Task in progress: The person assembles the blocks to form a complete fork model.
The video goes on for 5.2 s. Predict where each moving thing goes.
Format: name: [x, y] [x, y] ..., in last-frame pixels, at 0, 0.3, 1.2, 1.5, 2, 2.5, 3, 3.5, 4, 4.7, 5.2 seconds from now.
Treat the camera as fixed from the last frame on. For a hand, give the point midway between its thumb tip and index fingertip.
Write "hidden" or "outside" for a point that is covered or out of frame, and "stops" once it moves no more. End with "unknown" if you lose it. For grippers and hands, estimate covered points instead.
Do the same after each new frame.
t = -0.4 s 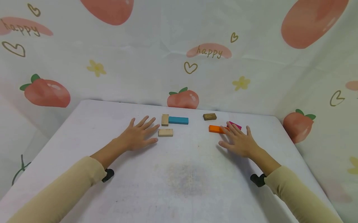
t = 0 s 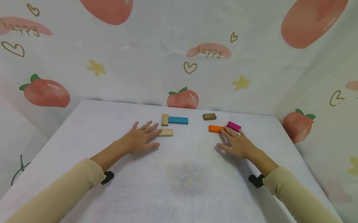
light wooden block: [166, 133] [165, 133] [171, 136] [178, 142] [182, 146] [186, 151] [191, 155] [192, 158] hidden hidden [192, 159]
orange block: [218, 129] [217, 129] [207, 133] [203, 134] [203, 134] [198, 134] [194, 137] [192, 139] stops
left hand: [157, 138] [160, 140] [173, 151] [179, 156] [179, 154] unknown
right hand: [218, 138] [217, 138] [209, 139] [205, 140] [203, 141] [199, 142] [195, 146] [191, 148] stops

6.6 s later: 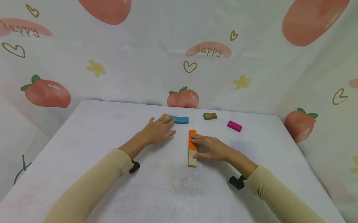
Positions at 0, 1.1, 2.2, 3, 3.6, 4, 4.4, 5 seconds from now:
blue block: [178, 120] hidden [184, 123] [190, 127] stops

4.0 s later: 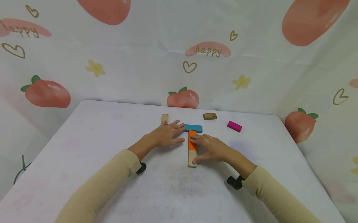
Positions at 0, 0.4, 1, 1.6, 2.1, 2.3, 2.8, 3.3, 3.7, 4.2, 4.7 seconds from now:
light wooden block: [165, 119] [165, 119] [165, 119] [165, 119] [166, 120] [169, 119] [174, 118] [178, 118] [180, 119] [182, 119] [183, 119]

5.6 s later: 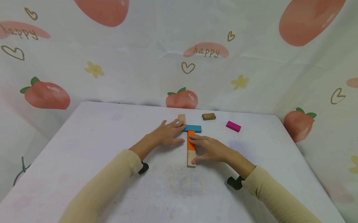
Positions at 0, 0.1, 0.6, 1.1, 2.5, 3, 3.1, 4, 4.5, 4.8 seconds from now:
dark brown block: [209, 116] [209, 116] [209, 116] [209, 116] [197, 117] [194, 118] [193, 118] stops
left hand: [184, 133] [185, 136] [189, 141] stops
right hand: [188, 152] [188, 152] [194, 144] [205, 124] [196, 124] [194, 124] [194, 125] [193, 127] stops

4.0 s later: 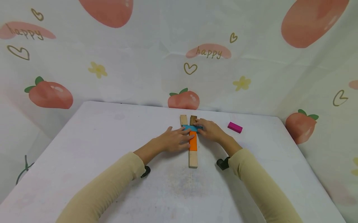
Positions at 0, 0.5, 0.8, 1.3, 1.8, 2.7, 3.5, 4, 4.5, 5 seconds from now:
magenta block: [235, 128] [235, 128] [235, 128] [234, 127] [233, 127] [221, 119] [208, 119] [204, 121] stops
right hand: [195, 128] [194, 128] [195, 128] [219, 127] [229, 130] [215, 125] [205, 127] [201, 128] stops

